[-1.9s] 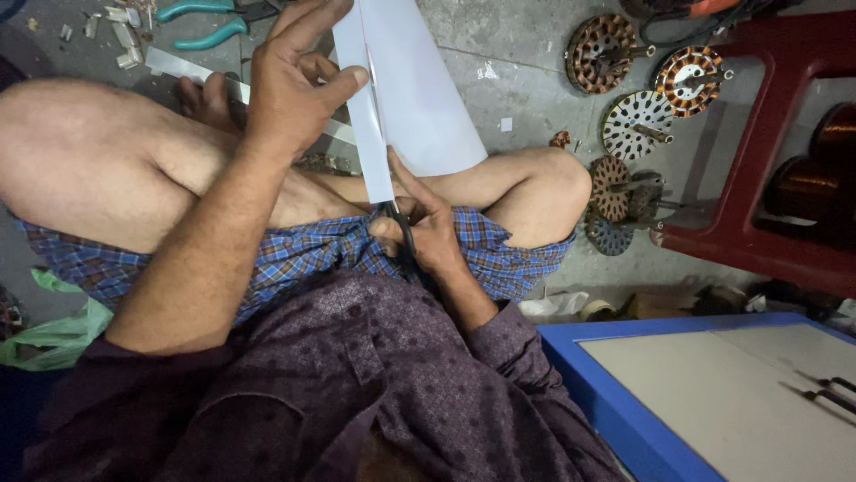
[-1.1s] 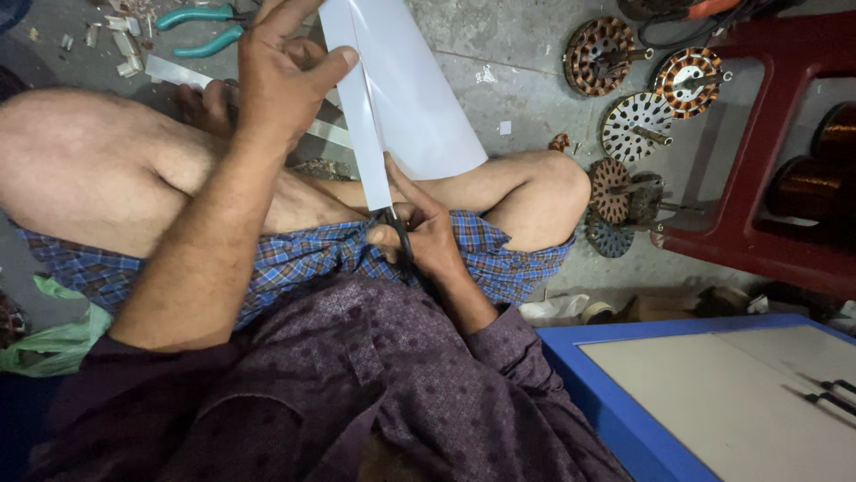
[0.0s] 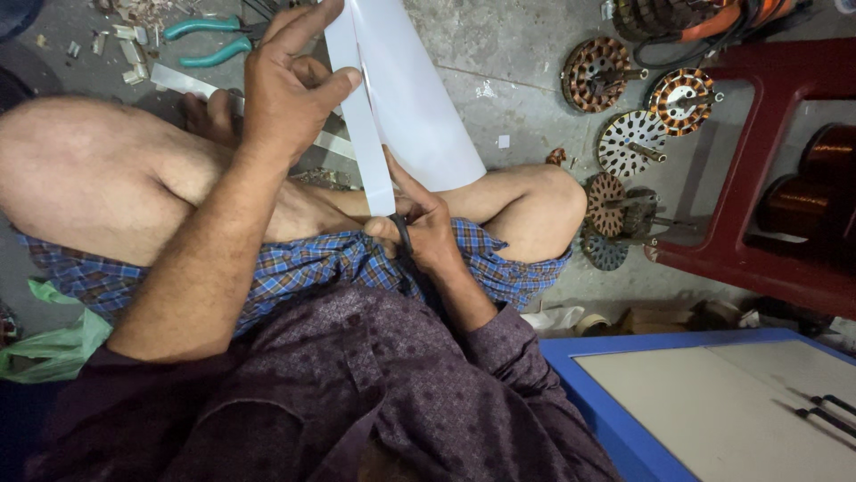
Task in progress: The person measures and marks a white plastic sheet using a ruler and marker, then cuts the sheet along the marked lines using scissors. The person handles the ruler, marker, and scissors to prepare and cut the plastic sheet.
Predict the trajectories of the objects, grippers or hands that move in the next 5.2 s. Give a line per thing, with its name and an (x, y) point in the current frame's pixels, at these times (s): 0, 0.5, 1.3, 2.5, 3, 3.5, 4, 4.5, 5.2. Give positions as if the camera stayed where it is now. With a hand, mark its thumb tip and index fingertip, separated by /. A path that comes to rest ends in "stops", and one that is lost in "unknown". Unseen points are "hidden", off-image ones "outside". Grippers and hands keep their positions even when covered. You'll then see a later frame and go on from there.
black-handled scissors: (389, 181) (388, 181) (386, 154) (383, 132) (379, 128) (379, 124) (377, 109) (377, 109) (371, 89)
large white plastic sheet: (417, 96) (408, 93) (406, 82) (408, 74) stops
narrow white plastic strip: (358, 110) (354, 109) (352, 90) (347, 77) (343, 73) (344, 71) stops
left hand: (354, 76)/(337, 3) (347, 56)/outside (348, 63)/outside (333, 36)/outside (334, 35)/outside (334, 35)/outside (338, 37)/outside stops
right hand: (367, 228)/(385, 151) (367, 232)/(383, 155) (363, 206)/(380, 130) (366, 193)/(371, 115) (360, 190)/(372, 109) (360, 189)/(373, 108) (358, 173)/(371, 96) (356, 175)/(375, 94) (353, 162)/(371, 78)

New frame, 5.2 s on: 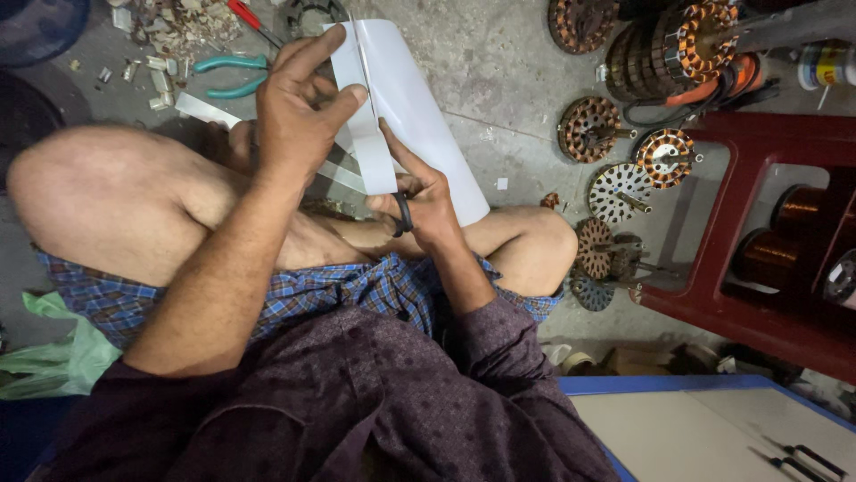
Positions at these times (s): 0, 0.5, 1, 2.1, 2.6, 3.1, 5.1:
black-handled scissors: (384, 137) (384, 136) (384, 138) (435, 148) (409, 140) (461, 124) (561, 159)
large white plastic sheet: (420, 120) (420, 119) (435, 127) (489, 97) (554, 69) stops
narrow white plastic strip: (362, 115) (363, 114) (362, 118) (305, 100) (293, 124) (282, 149) (450, 100)
steel ruler: (324, 169) (324, 169) (324, 169) (324, 169) (324, 169) (324, 169) (457, 95)
left hand: (360, 95)/(339, 30) (362, 95)/(340, 30) (359, 94)/(337, 31) (277, 58)/(271, 45) unknown
right hand: (363, 202)/(384, 126) (363, 203)/(386, 127) (362, 208)/(387, 132) (442, 149)/(450, 115) (399, 197)/(419, 138) (452, 161)/(466, 119) (522, 113)/(529, 110)

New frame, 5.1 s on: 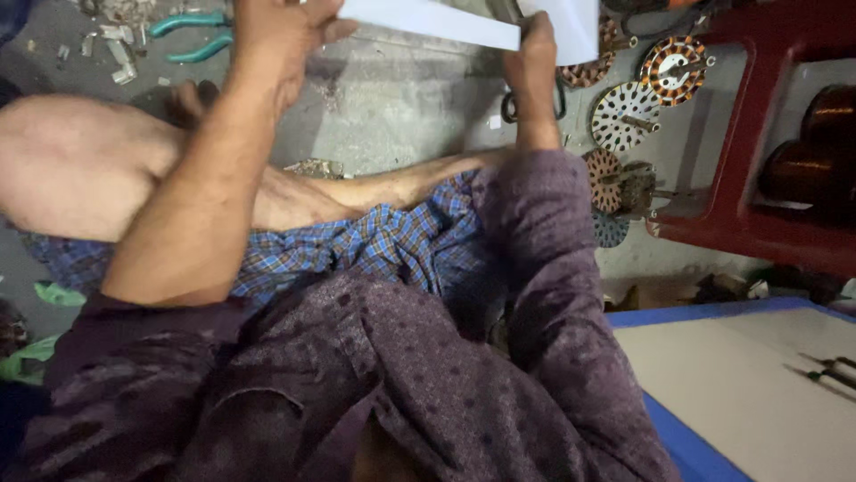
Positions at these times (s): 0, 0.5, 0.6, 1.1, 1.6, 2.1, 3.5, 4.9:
narrow white plastic strip: (428, 20) (399, 17) (397, 13) (389, 9) (383, 3) outside (396, 50) outside
steel ruler: (435, 13) outside outside (407, 13) (399, 7) outside outside outside
right hand: (509, 24)/(517, 20) (462, 34)/(484, 22) (455, 39)/(466, 27) (445, 55)/(444, 16) (444, 51)/(439, 14) (439, 38)/(431, 3) (473, 7)/(473, 6) (465, 27)/outside

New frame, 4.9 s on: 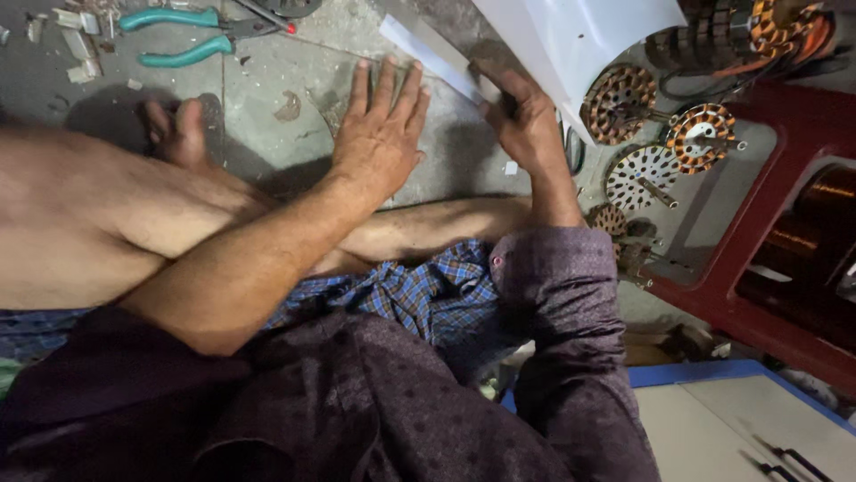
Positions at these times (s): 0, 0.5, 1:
left hand: (420, 156)/(424, 85) (426, 155)/(443, 83) (412, 98)/(383, 20)
right hand: (480, 111)/(481, 65) (492, 114)/(499, 72) (491, 116)/(497, 74)

